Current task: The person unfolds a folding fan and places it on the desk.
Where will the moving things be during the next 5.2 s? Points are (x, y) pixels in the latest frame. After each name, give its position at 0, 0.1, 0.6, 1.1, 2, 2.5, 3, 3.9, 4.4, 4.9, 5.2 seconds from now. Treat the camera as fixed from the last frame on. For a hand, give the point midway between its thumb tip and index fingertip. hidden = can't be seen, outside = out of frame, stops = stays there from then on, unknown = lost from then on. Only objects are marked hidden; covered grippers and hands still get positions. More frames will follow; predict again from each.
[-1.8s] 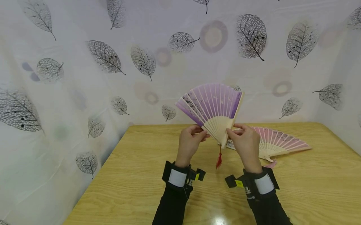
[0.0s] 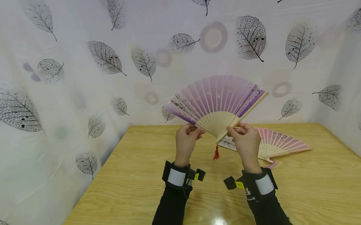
purple folding fan with red tassel: (217, 106) (217, 106) (218, 104) (218, 104) (216, 101) (216, 101) (215, 101) (214, 98) stops
left hand: (201, 126) (201, 126) (200, 126) (199, 125) (197, 124) (195, 124) (194, 124) (192, 123) stops

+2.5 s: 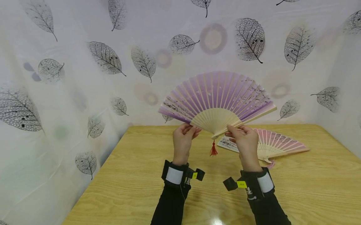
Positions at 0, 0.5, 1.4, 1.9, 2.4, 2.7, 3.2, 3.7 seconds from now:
purple folding fan with red tassel: (216, 102) (215, 102) (214, 99) (214, 99) (214, 98) (213, 97) (201, 100) (170, 135)
left hand: (196, 125) (194, 124) (193, 123) (192, 123) (192, 123) (190, 123) (180, 125) (155, 147)
right hand: (230, 125) (230, 125) (230, 125) (229, 125) (230, 124) (230, 124) (219, 127) (186, 148)

